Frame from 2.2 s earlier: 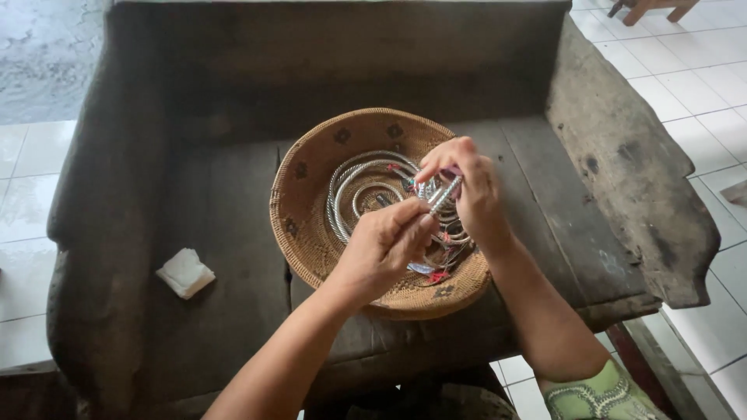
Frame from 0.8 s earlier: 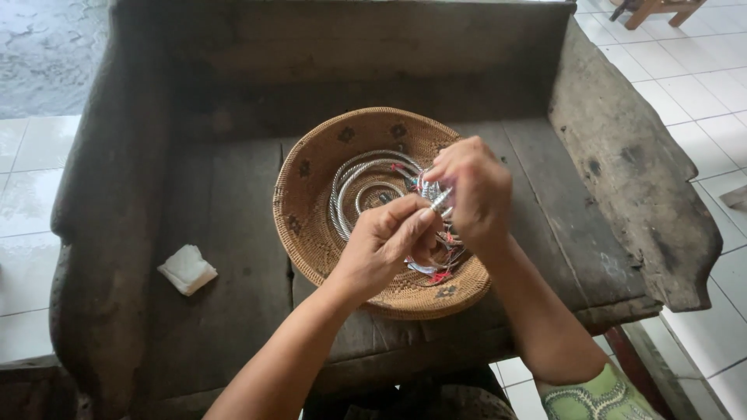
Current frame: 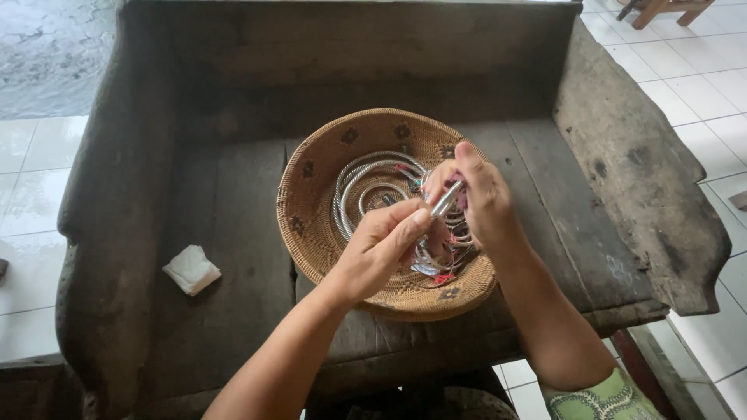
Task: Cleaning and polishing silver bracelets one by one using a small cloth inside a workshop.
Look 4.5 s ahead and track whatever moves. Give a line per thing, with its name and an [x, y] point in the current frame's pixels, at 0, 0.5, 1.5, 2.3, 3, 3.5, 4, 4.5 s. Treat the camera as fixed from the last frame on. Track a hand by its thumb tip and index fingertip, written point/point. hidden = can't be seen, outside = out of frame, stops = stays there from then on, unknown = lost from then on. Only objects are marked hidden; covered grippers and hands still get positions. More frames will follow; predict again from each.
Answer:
silver twisted bangle: [445, 203] [446, 204] [445, 210] [405, 184] [402, 160] [396, 160] [411, 167] [410, 176]
small purple polishing cloth: [460, 192] [460, 189] [453, 197] [434, 178] [424, 170] [417, 178] [420, 174] [440, 156]
left hand: [432, 211]/[443, 241] [434, 216]/[441, 235] [436, 219]/[447, 238] [382, 173]/[409, 179] [377, 178]/[378, 151] [360, 168]/[369, 157] [379, 177]/[388, 170] [392, 184]/[392, 175]
right hand: [473, 147]/[453, 198] [473, 168]/[454, 197] [435, 230]/[448, 201] [443, 152]/[406, 175] [426, 172]/[420, 156] [421, 177]/[422, 162] [422, 176]/[420, 157] [451, 160]/[446, 144]

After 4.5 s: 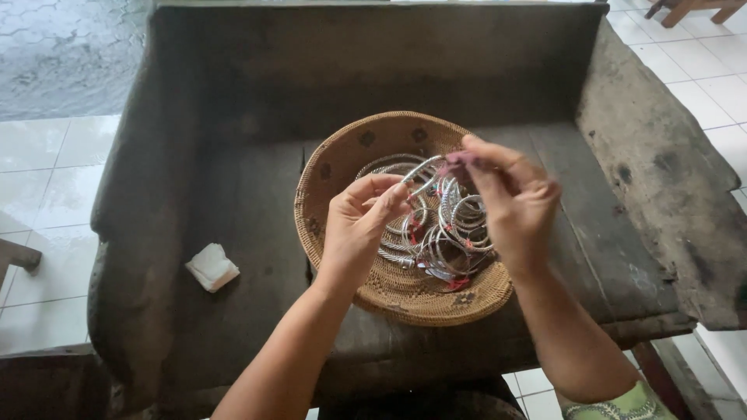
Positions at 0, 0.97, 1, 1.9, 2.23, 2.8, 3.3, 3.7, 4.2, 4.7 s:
silver twisted bangle: [425, 181] [426, 187] [428, 187] [436, 206] [420, 184] [443, 208] [440, 204] [443, 201] [431, 196] [442, 196]
small purple polishing cloth: [456, 162] [438, 179] [442, 177] [433, 200] [424, 205] [446, 195] [441, 184] [446, 179] [429, 184] [444, 176]
left hand: [407, 189]/[407, 180] [430, 211]/[431, 197] [431, 212]/[432, 199] [445, 225]/[441, 224] [432, 223]/[438, 210] [442, 227]/[446, 214] [436, 220]/[444, 206] [440, 225]/[451, 213] [435, 218]/[447, 207] [441, 224]/[450, 209]
right hand: [468, 166]/[463, 150] [452, 173]/[424, 171] [458, 164]/[429, 162] [444, 190]/[427, 191] [443, 202]/[414, 195] [463, 186]/[425, 173] [461, 180]/[423, 167] [456, 183]/[428, 161] [456, 200]/[419, 190] [464, 173]/[432, 161]

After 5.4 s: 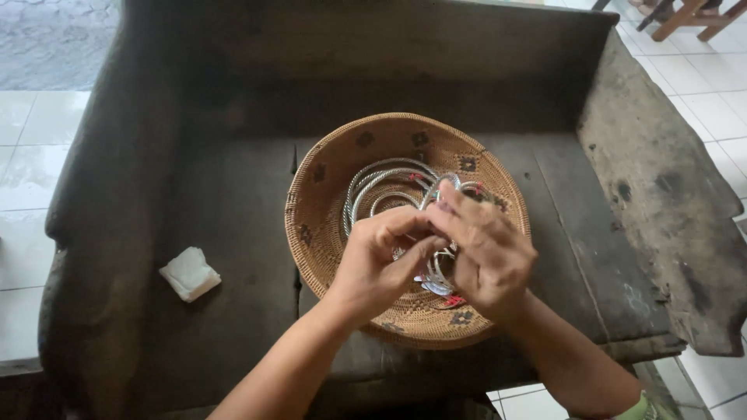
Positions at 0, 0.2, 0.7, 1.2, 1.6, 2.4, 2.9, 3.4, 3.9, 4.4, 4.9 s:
silver twisted bangle: [441, 198] [449, 211] [441, 219] [441, 217] [438, 214] [451, 213] [452, 209] [451, 208] [457, 208] [444, 212] [449, 216]
small purple polishing cloth: [442, 210] [456, 190] [444, 210] [443, 209] [444, 203] [448, 188] [448, 188] [450, 189] [446, 188] [444, 188] [449, 194]
left hand: [439, 240]/[451, 228] [445, 242]/[460, 229] [439, 240]/[453, 227] [445, 241]/[451, 228] [438, 242]/[447, 229] [443, 245]/[457, 229] [444, 243]/[455, 232] [445, 241]/[456, 229] [442, 252]/[457, 243] [442, 237]/[450, 234] [450, 244]/[463, 247]
right hand: [466, 226]/[428, 210] [472, 189]/[446, 171] [470, 212]/[440, 195] [455, 219]/[434, 205] [461, 222]/[432, 206] [453, 190]/[448, 165] [451, 188]/[445, 167] [451, 191]/[446, 171] [443, 190]/[434, 178] [449, 189]/[442, 170] [454, 194]/[448, 173]

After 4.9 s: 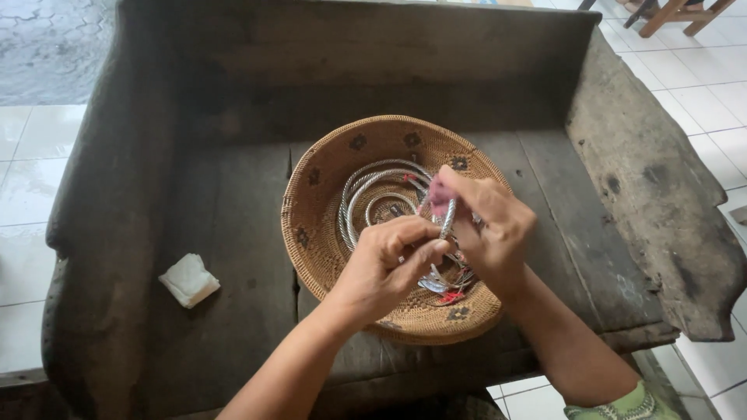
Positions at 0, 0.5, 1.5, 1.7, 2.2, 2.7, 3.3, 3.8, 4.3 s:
silver twisted bangle: [441, 215] [435, 211] [427, 213] [433, 206] [435, 212] [422, 210] [434, 208] stops
small purple polishing cloth: [440, 194] [439, 188] [423, 212] [436, 184] [443, 191] [423, 211] [435, 190] stops
left hand: [443, 242]/[456, 245] [431, 230]/[442, 235] [426, 230]/[432, 241] [429, 232]/[434, 238] [434, 234]/[439, 245] [428, 232]/[436, 236] [434, 238]/[439, 246] [428, 233]/[433, 242] [429, 235]/[432, 239]
right hand: [445, 194]/[438, 174] [446, 191]/[441, 172] [433, 220]/[421, 213] [434, 189]/[428, 174] [453, 192]/[441, 178] [436, 207]/[423, 197] [438, 187]/[430, 173] [426, 191]/[420, 174] [427, 189]/[421, 173]

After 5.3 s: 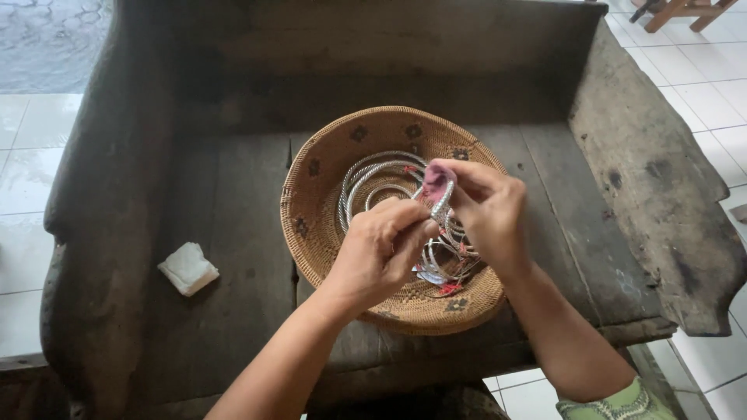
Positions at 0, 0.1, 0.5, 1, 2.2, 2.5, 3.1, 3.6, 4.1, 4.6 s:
silver twisted bangle: [438, 199] [440, 197] [439, 198] [442, 202] [449, 209] [476, 226] [436, 217] [445, 193] [431, 218] [451, 213]
small purple polishing cloth: [437, 180] [438, 179] [435, 180] [441, 181] [455, 190] [438, 204] [436, 204] [448, 172] [425, 205] [445, 191]
left hand: [431, 227]/[432, 231] [431, 228]/[436, 236] [436, 229]/[439, 235] [431, 228]/[440, 246] [456, 251]/[449, 255] [468, 268]/[460, 269] [435, 227]/[447, 243] [435, 223]/[445, 238] [424, 220]/[432, 250] [460, 254]/[445, 255]
right hand: [429, 178]/[428, 164] [432, 181]/[430, 168] [427, 180]/[423, 166] [434, 178]/[430, 168] [448, 189]/[449, 166] [438, 215]/[414, 199] [430, 204]/[431, 194] [448, 180]/[447, 172] [430, 206]/[419, 198] [441, 195]/[432, 177]

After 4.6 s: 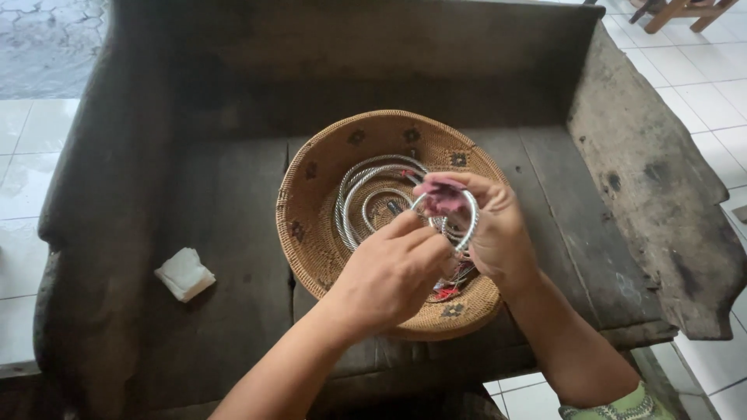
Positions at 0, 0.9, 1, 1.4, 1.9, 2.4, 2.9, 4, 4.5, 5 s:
silver twisted bangle: [448, 218] [431, 224] [439, 212] [439, 199] [427, 202] [432, 210] [442, 214] [436, 208] [433, 203] [416, 196]
small purple polishing cloth: [442, 196] [430, 209] [446, 186] [442, 178] [440, 186] [436, 188] [443, 193] [435, 188] [433, 184] [445, 178]
left hand: [456, 259]/[442, 260] [426, 225]/[432, 257] [437, 235]/[437, 262] [428, 223]/[441, 241] [418, 214]/[426, 247] [429, 227]/[431, 255] [441, 236]/[437, 264] [431, 228]/[431, 256] [420, 226]/[433, 251] [385, 194]/[408, 219]
right hand: [438, 200]/[429, 182] [437, 204]/[425, 195] [442, 194]/[440, 177] [443, 184]/[438, 181] [433, 193]/[430, 183] [433, 189]/[433, 174] [441, 190]/[440, 178] [433, 187]/[430, 177] [434, 191]/[428, 191] [443, 188]/[438, 190]

